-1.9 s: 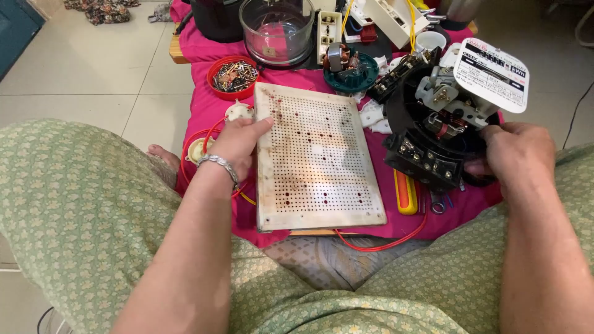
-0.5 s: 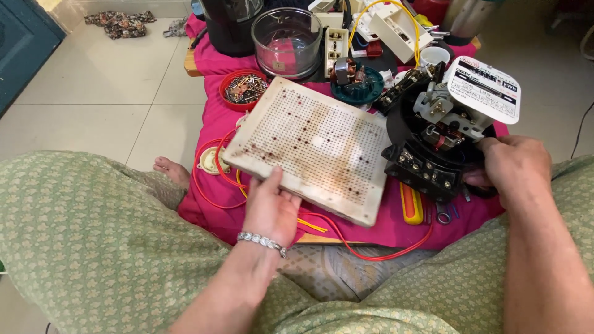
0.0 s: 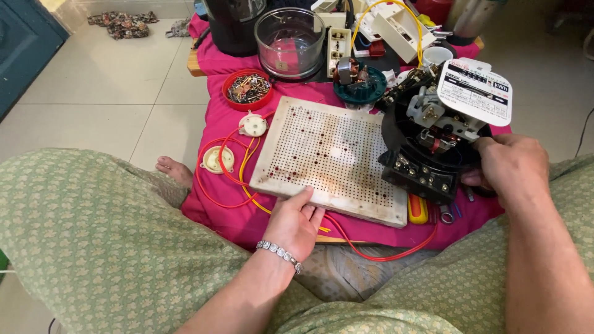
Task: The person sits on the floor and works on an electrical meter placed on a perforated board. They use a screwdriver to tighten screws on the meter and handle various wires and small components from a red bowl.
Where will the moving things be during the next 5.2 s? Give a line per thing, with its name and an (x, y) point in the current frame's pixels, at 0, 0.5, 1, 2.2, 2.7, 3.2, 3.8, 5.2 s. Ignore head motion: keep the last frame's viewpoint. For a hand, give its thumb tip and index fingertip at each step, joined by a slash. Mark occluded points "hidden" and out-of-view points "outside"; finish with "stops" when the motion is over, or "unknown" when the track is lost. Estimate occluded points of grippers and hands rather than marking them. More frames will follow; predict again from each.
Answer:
white perforated board: (332, 160) (317, 160) (341, 180) (341, 182) (343, 185) (345, 184) (348, 181) (354, 167)
black electric meter with white faceplate: (444, 128) (367, 126) (306, 122) (292, 129) (292, 131) (292, 130) (296, 131) (290, 125)
left hand: (309, 191)/(304, 183) (310, 195)/(301, 186) (314, 190)/(298, 185) (322, 201)/(301, 188) (323, 195)/(302, 187) (322, 202)/(302, 190) (323, 200)/(302, 190) (314, 196)/(309, 183)
right hand: (486, 146)/(479, 154) (421, 136)/(414, 142) (361, 129)/(366, 131) (346, 140)/(352, 143) (346, 141)/(351, 142) (348, 139)/(350, 141) (346, 137)/(353, 140) (415, 157)/(411, 159)

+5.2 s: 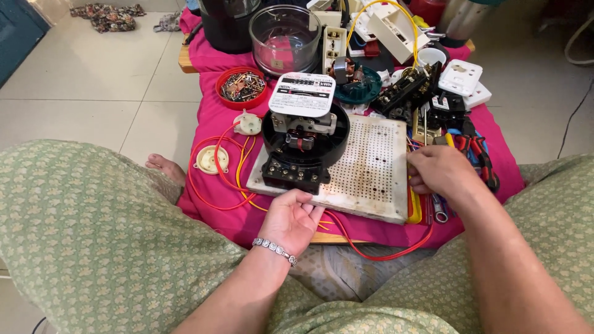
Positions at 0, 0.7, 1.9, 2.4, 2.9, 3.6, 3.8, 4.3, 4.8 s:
white perforated board: (353, 167) (345, 159) (343, 158) (344, 158) (338, 158) (344, 154) (340, 153) (340, 152) (341, 158)
yellow and red screwdriver: (414, 206) (411, 200) (433, 212) (441, 152) (396, 106) (379, 96) stops
small orange screwdriver: hidden (407, 152) (411, 161) (456, 99) (410, 64) (399, 79) stops
left hand: (312, 196)/(306, 182) (303, 191)/(298, 176) (298, 194)/(296, 186) (299, 197)/(299, 187) (300, 199)/(300, 191) (299, 198)/(299, 190) (300, 194)/(295, 181) (303, 196)/(297, 182) (305, 198)/(299, 184)
right hand: (414, 158)/(409, 159) (406, 172)/(424, 163) (416, 176)/(422, 177) (443, 115)/(444, 122) (395, 79)/(410, 78) (420, 116)/(419, 132) (395, 152)/(379, 147) (388, 107)/(376, 109) (383, 82)/(381, 102)

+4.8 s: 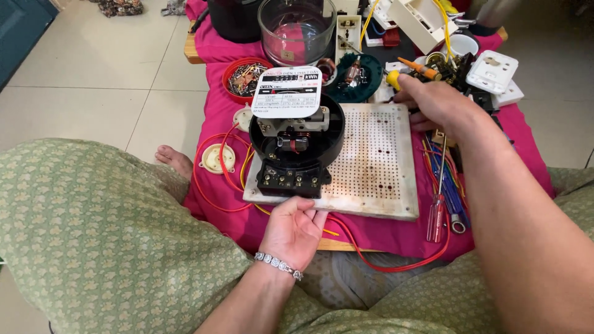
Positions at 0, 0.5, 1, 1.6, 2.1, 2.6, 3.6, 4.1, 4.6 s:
white perforated board: (353, 163) (363, 176) (358, 176) (327, 180) (331, 200) stops
black electric meter with white faceplate: (295, 130) (295, 130) (295, 130) (273, 141) (279, 146) (279, 152) (304, 144) (306, 136) (322, 117)
left hand: (313, 202)/(307, 186) (315, 215)/(314, 207) (320, 214)/(319, 205) (325, 208)/(320, 201) (339, 208)/(346, 210) (320, 216)/(334, 214) (272, 137)/(272, 146) (268, 123)/(268, 119) (286, 111)/(273, 86)
right hand: (400, 76)/(397, 97) (358, 93)/(362, 120) (356, 93)/(361, 109) (297, 115)/(304, 95) (307, 120)/(309, 93) (310, 139)/(312, 102) (340, 131)/(349, 130) (352, 121)/(350, 112) (382, 96)/(376, 69)

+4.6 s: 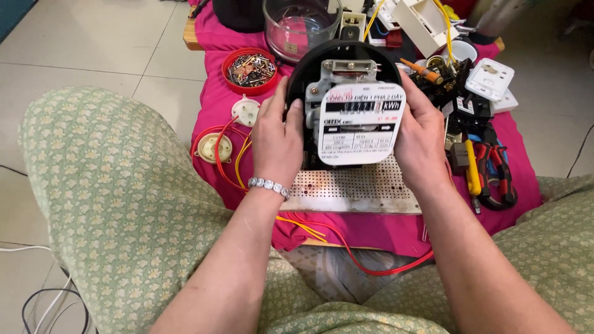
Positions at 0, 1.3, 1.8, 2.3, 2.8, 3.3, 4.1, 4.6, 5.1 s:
black electric meter with white faceplate: (347, 109) (345, 109) (352, 132) (346, 110) (350, 117) (373, 108) (351, 111) (336, 110) (332, 98)
left hand: (298, 104)/(286, 77) (293, 102)/(285, 77) (302, 102)/(298, 83) (301, 76)/(299, 75) (310, 86)/(296, 91) (316, 96)/(315, 71) (302, 84)/(302, 85) (284, 90)/(320, 96) (290, 73)/(314, 82)
right hand: (396, 95)/(392, 69) (398, 88)/(395, 67) (411, 106)/(403, 88) (397, 120)/(394, 101) (385, 136)/(388, 122) (409, 132)/(389, 125) (388, 124)/(398, 97) (438, 91)/(433, 90) (453, 75)/(448, 77)

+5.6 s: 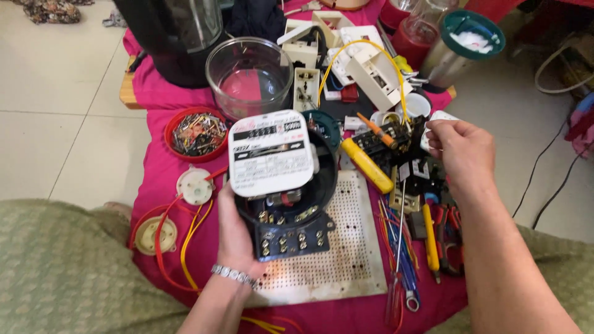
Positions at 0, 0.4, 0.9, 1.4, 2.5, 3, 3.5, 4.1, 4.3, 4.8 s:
black electric meter with white faceplate: (280, 184) (282, 184) (287, 184) (286, 181) (284, 196) (283, 230) (290, 228) (292, 223) (289, 213) (291, 207)
small white wipe: (471, 41) (471, 41) (463, 38) (485, 20) (342, 141) hidden hidden (325, 245) (313, 240) (386, 190)
left hand: (232, 180)/(264, 168) (230, 179)/(255, 169) (235, 177)/(262, 172) (235, 176)/(256, 169) (218, 202)/(260, 175) (217, 225)/(215, 190) (235, 221)/(227, 183) (235, 220)/(229, 185) (224, 208)/(224, 181) (237, 206)/(281, 206)
right hand: (436, 124)/(430, 130) (476, 71)/(487, 42) (477, 46)/(464, 29) (500, 27)/(499, 8) (355, 156)/(354, 145) (322, 241)/(323, 232) (316, 257)/(329, 239) (319, 235)/(343, 235) (325, 243)/(327, 245) (397, 192)/(400, 185)

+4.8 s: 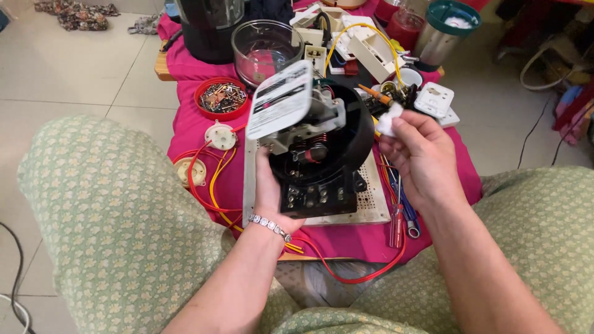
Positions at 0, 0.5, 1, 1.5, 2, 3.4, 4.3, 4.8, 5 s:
black electric meter with white faceplate: (311, 139) (300, 133) (320, 148) (350, 178) (349, 168) (350, 172) (324, 150) (317, 147) (323, 150)
small white wipe: (389, 121) (353, 111) (375, 101) (357, 115) (351, 97) (337, 107) (351, 87) (323, 102) (327, 88)
left hand: (268, 134)/(302, 142) (270, 135)/(302, 141) (279, 138)/(299, 136) (321, 155)/(316, 126) (317, 158)/(312, 126) (307, 139)/(306, 135) (270, 140)/(286, 134) (268, 140)/(288, 139) (273, 142)/(290, 136)
right hand: (398, 118)/(400, 116) (361, 121)/(359, 116) (384, 109)/(381, 102) (366, 118)/(369, 116) (361, 100)/(355, 94) (353, 109)/(341, 103) (358, 100)/(361, 88) (330, 110)/(326, 89) (335, 101)/(338, 93)

